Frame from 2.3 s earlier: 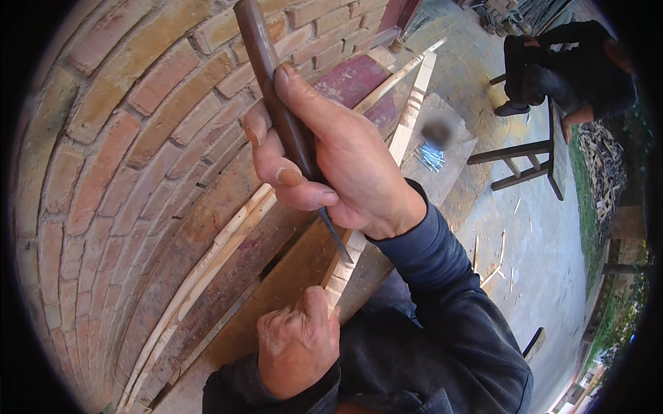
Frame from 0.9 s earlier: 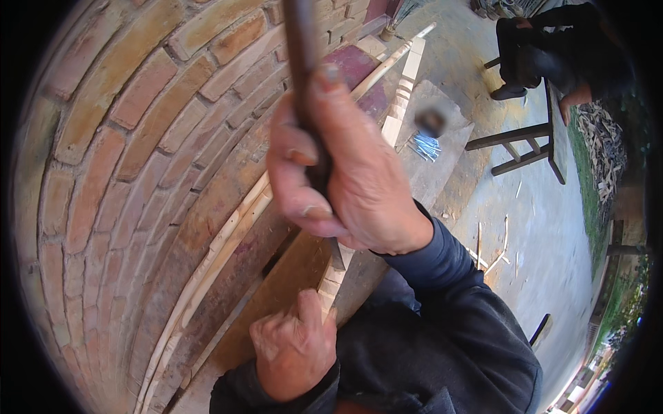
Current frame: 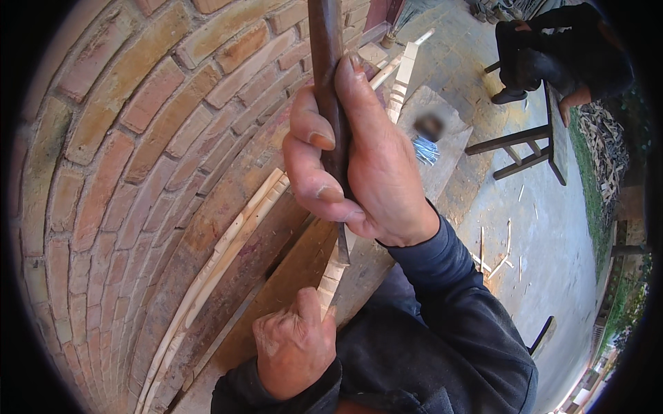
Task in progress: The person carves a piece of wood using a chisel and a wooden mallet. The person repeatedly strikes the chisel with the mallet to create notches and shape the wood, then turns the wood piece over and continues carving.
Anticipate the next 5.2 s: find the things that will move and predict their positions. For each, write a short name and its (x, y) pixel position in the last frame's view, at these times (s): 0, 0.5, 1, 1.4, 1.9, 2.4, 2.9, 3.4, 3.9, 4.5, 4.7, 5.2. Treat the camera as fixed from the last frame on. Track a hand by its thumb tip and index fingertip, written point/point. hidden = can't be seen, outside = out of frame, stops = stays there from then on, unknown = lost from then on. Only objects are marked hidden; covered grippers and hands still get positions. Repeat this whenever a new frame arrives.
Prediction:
chisel with dark wooden handle: (333, 124) (349, 125) (333, 125) (330, 123) (447, 149) (291, 139) (293, 144) (290, 144) (284, 149) (288, 152) (310, 146) (281, 148)
long pale wood strip with carved notches: (394, 114) (336, 265) (392, 117) (389, 123) (357, 193) (385, 139) (380, 146) (381, 143) (382, 139) (382, 148) (335, 274) (381, 147)
right hand: (362, 56)/(319, 137) (378, 54)/(334, 138) (362, 52)/(312, 145) (372, 48)/(320, 161) (501, 106)/(438, 162) (303, 70)/(249, 121) (299, 78)/(273, 133) (298, 78)/(272, 135) (288, 73)/(266, 147) (299, 74)/(270, 169) (340, 55)/(291, 150) (290, 72)/(267, 157)

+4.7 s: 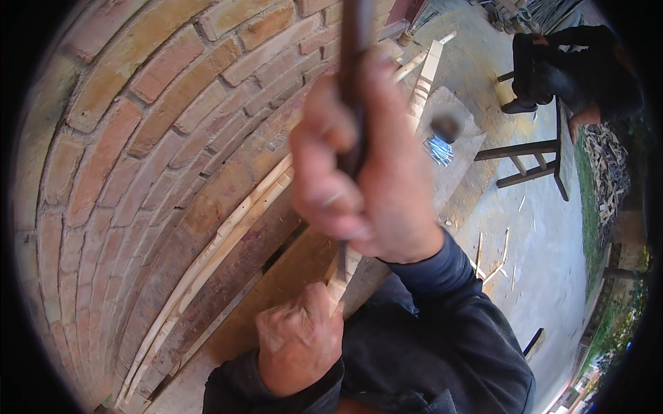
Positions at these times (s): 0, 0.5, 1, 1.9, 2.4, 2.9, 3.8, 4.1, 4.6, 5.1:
chisel with dark wooden handle: (353, 129) (315, 129) (305, 135) (351, 127) (339, 128) (349, 125) (496, 153) (458, 144) (539, 129) (508, 111)
long pale wood strip with carved notches: (345, 267) (402, 141) (397, 151) (404, 124) (399, 133) (400, 129) (371, 187) (371, 190) (381, 162) (368, 178)
left hand: (341, 309)/(323, 301) (339, 310)/(324, 299) (340, 309)/(322, 302) (334, 311)/(320, 302) (334, 311)/(321, 302) (337, 309)/(321, 298) (334, 308)/(318, 298) (336, 306)/(320, 294) (335, 308)/(319, 294) (322, 325)/(303, 301)
right hand: (393, 41)/(333, 131) (333, 51)/(298, 136) (316, 51)/(291, 156) (381, 52)/(326, 138) (372, 50)/(324, 161) (388, 46)/(333, 169) (528, 115)/(496, 154) (494, 103)/(463, 140) (563, 126)/(538, 118) (513, 100)/(496, 97)

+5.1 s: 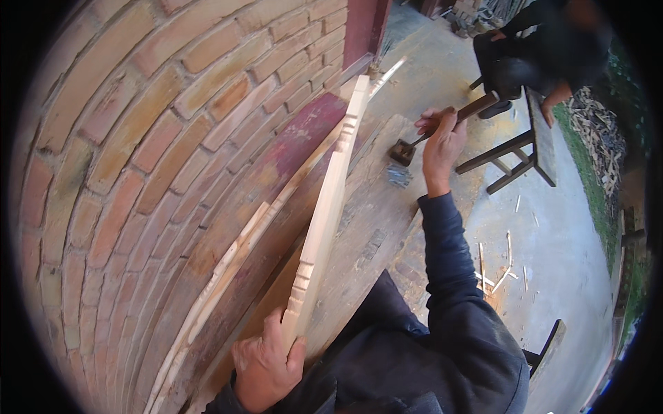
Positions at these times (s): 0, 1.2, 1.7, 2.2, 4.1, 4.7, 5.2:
chisel with dark wooden handle: (454, 119) (479, 166) (458, 168) (450, 167) (254, 194) (252, 198) (239, 205)
long pale wood strip with carved notches: (324, 212) (338, 218) (332, 226) (329, 219) (351, 191) (352, 196) (353, 200)
left hand: (300, 340)/(282, 320) (314, 336)/(295, 312) (300, 357)/(284, 348) (297, 365)/(278, 355) (306, 353)/(292, 331) (305, 353)/(291, 335) (303, 355)/(290, 330)
right hand: (455, 108)/(441, 110) (499, 151)/(474, 150) (481, 145)/(453, 152) (479, 143)/(446, 152) (256, 139)/(232, 190) (247, 142)/(235, 198) (234, 144)/(232, 209)

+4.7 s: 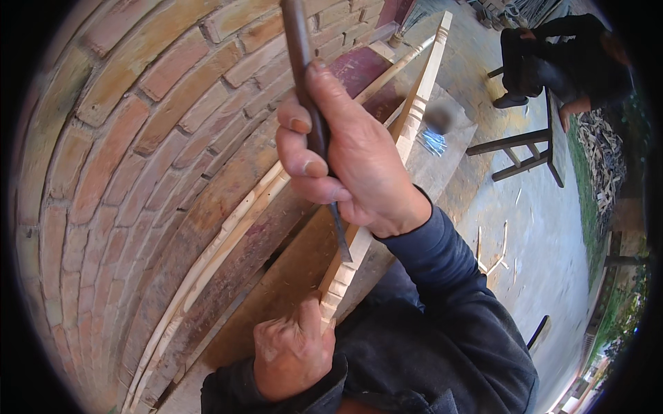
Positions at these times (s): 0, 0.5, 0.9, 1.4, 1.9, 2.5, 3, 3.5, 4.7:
chisel with dark wooden handle: (317, 129) (311, 132) (295, 141) (343, 126) (356, 124) (342, 127) (332, 134) (360, 145) (384, 144)
long pale wood strip with carved notches: (401, 153) (400, 158) (392, 173) (403, 150) (408, 125) (406, 135) (400, 150) (397, 142) (421, 92)
right hand: (323, 61)/(294, 127) (323, 52)/(295, 138) (307, 65)/(283, 150) (371, 63)/(325, 145) (394, 56)/(341, 141) (371, 59)/(326, 143) (361, 62)/(330, 166) (405, 107)/(340, 197) (429, 90)/(365, 193)

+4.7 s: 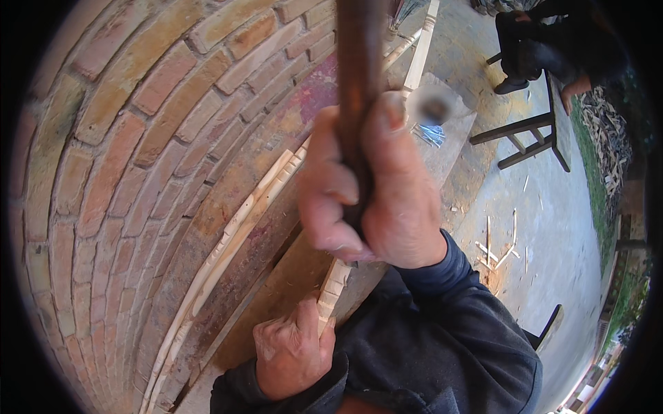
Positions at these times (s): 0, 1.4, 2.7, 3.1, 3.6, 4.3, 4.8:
chisel with dark wooden handle: (355, 140) (293, 146) (275, 154) (246, 167) (233, 176) (531, 103) (499, 78)
long pale wood strip with carved notches: (412, 83) (393, 148) (387, 163) (379, 178) (378, 182) (382, 154) (380, 152)
right hand: (397, 78)/(343, 191) (298, 74)/(274, 140) (275, 81)/(260, 157) (245, 92)/(243, 171) (238, 106)/(239, 194) (558, 90)/(529, 89) (500, 67)/(481, 66)

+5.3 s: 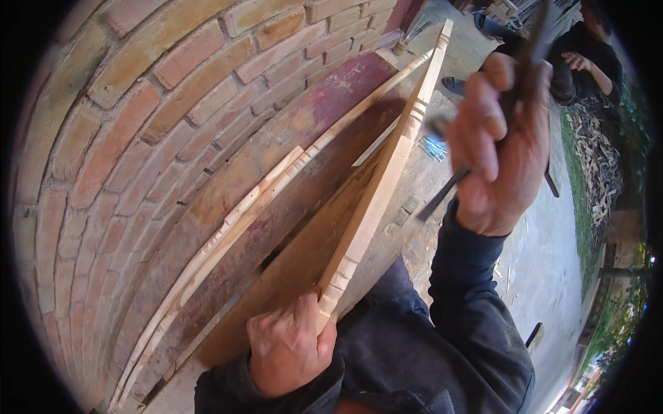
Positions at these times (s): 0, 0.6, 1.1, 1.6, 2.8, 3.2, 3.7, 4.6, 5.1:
chisel with dark wooden handle: (499, 119) (307, 144) (303, 145) (314, 144) (368, 133) (356, 133) (348, 134) (374, 137) (405, 146)
long pale wood strip with carved notches: (387, 181) (402, 155) (398, 160) (397, 167) (410, 114) (403, 125) (401, 130) (419, 91) (330, 280)
right hand: (539, 73)/(501, 76) (320, 77)/(273, 136) (312, 74)/(284, 146) (334, 71)/(301, 162) (403, 73)/(355, 148) (391, 73)/(343, 152) (384, 68)/(338, 149) (419, 76)/(361, 159) (454, 101)/(373, 177)

